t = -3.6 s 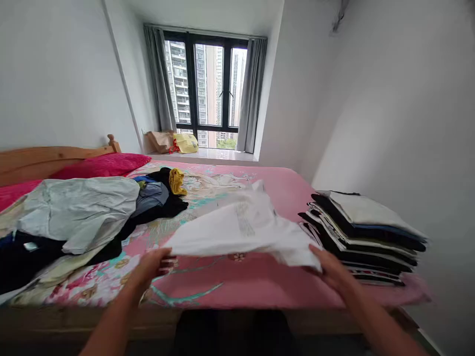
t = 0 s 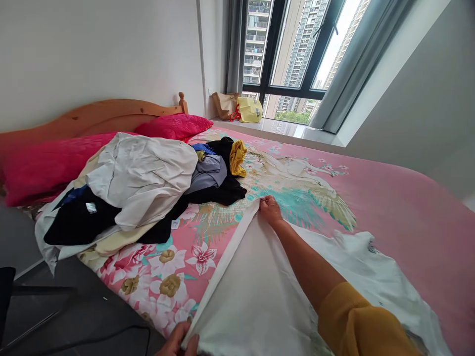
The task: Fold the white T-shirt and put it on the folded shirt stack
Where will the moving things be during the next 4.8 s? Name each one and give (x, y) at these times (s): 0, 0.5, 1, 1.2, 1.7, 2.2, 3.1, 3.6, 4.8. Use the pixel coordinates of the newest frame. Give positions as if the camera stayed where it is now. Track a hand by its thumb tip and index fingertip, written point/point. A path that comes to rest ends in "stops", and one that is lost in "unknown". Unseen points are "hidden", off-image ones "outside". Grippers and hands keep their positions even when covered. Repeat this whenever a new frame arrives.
white T-shirt with blue logo: (286, 292) (313, 311) (313, 306) (314, 309) (331, 332) (329, 337) (319, 335) (321, 336) (318, 284)
right hand: (260, 199)/(261, 199) (279, 297)/(272, 270) outside outside outside outside outside outside outside

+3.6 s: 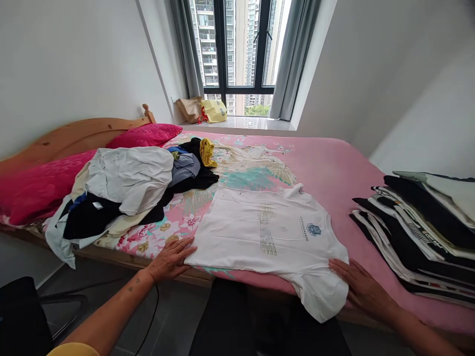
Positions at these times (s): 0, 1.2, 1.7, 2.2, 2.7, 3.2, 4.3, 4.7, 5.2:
white T-shirt with blue logo: (263, 237) (263, 215) (264, 215) (267, 234) (268, 234) (269, 234) (273, 234) (268, 234) (269, 234)
left hand: (187, 265)/(196, 248) (206, 222)/(198, 226) (205, 220)/(201, 227) (208, 241)/(198, 249) (207, 235)/(201, 239) (207, 236)/(202, 239) (268, 257)/(276, 257) (307, 257)/(312, 246) (308, 261)/(310, 246)
right hand: (343, 284)/(331, 266) (326, 233)/(332, 246) (335, 240)/(342, 250) (349, 267)/(342, 252) (349, 250)/(342, 250) (338, 243)/(337, 249) (338, 265)/(329, 260) (375, 285)/(364, 272) (377, 285)/(369, 283)

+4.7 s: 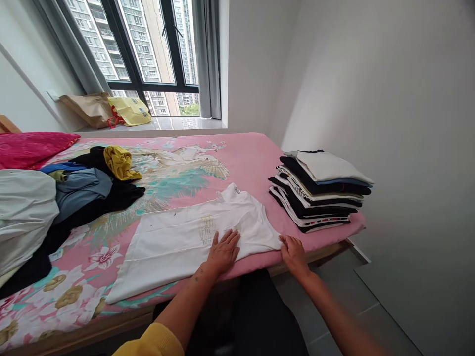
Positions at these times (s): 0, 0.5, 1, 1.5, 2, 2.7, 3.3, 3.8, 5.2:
left hand: (237, 246)/(241, 234) (239, 249)/(240, 235) (262, 255)/(266, 240) (265, 254)/(270, 244) (248, 241)/(247, 230) (234, 257)/(231, 236) (132, 276)/(130, 272) (126, 279)/(121, 289) (121, 287)/(117, 287)
right hand: (284, 245)/(277, 238) (286, 244)/(282, 245) (284, 242)/(283, 246) (281, 236)/(283, 245) (283, 236)/(285, 243) (253, 250)/(251, 238) (247, 256)/(244, 243) (247, 255)/(245, 242) (233, 267)/(226, 262)

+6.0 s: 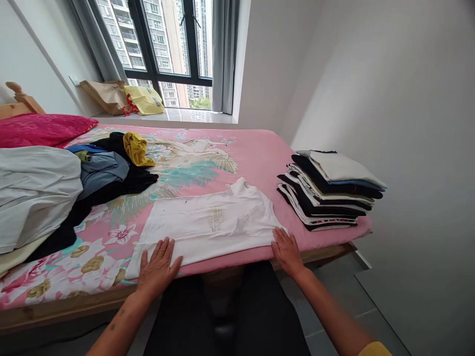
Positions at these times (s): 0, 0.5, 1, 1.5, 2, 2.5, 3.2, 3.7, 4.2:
white T-shirt with blue logo: (213, 226) (215, 226) (214, 228) (215, 226) (215, 232) (215, 231) (216, 236) (216, 238) (214, 240)
left hand: (176, 258)/(172, 242) (175, 256)/(168, 239) (131, 286)/(152, 264) (133, 275)/(150, 258) (176, 268)/(193, 257) (193, 242)/(196, 230) (178, 221)/(178, 210) (170, 209)/(168, 200) (161, 211)/(165, 207)
right hand: (274, 242)/(273, 231) (257, 238)/(255, 228) (278, 243)/(268, 236) (279, 238)/(271, 235) (256, 246)/(246, 241) (230, 228)/(227, 220) (229, 218)/(227, 209) (245, 193)/(247, 184) (243, 193)/(244, 187)

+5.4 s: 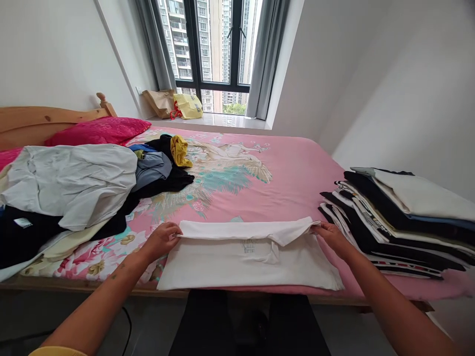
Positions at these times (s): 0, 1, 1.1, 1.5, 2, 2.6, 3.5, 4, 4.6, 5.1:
left hand: (178, 236)/(181, 236) (186, 241)/(190, 241) (186, 242)/(190, 242) (191, 243)/(196, 237) (271, 237)/(279, 232) (279, 231)/(280, 232) (296, 220)/(297, 224) (301, 249)/(307, 234) (303, 251)/(310, 237) (303, 237)/(307, 235)
right hand: (309, 224)/(303, 225) (284, 236)/(281, 237) (287, 235)/(284, 237) (277, 239)/(279, 241) (290, 230)/(288, 230) (313, 238)/(313, 242) (316, 238)/(310, 238) (302, 234)/(295, 221) (312, 218)/(307, 210) (312, 217)/(308, 216)

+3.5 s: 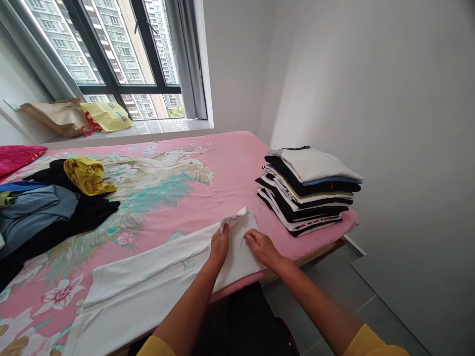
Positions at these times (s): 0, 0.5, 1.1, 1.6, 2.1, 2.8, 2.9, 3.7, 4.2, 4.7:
white T-shirt with blue logo: (178, 278) (184, 273) (184, 273) (185, 273) (186, 273) (190, 268) (190, 268) (179, 281) (188, 284) (183, 288)
left hand: (226, 223)/(232, 225) (241, 249)/(244, 231) (243, 250)/(246, 234) (238, 237)/(243, 233) (246, 232)/(239, 217) (255, 228)/(250, 212) (256, 227)/(250, 211) (182, 317)/(188, 298) (102, 353)/(112, 321) (94, 321)/(101, 320)
right hand: (247, 235)/(244, 236) (242, 233)/(235, 221) (248, 213)/(243, 206) (250, 211)/(247, 212) (252, 209)/(249, 209) (256, 205)/(252, 204) (256, 205)/(252, 204) (236, 239)/(229, 238) (197, 277)/(198, 257) (170, 286)/(175, 265)

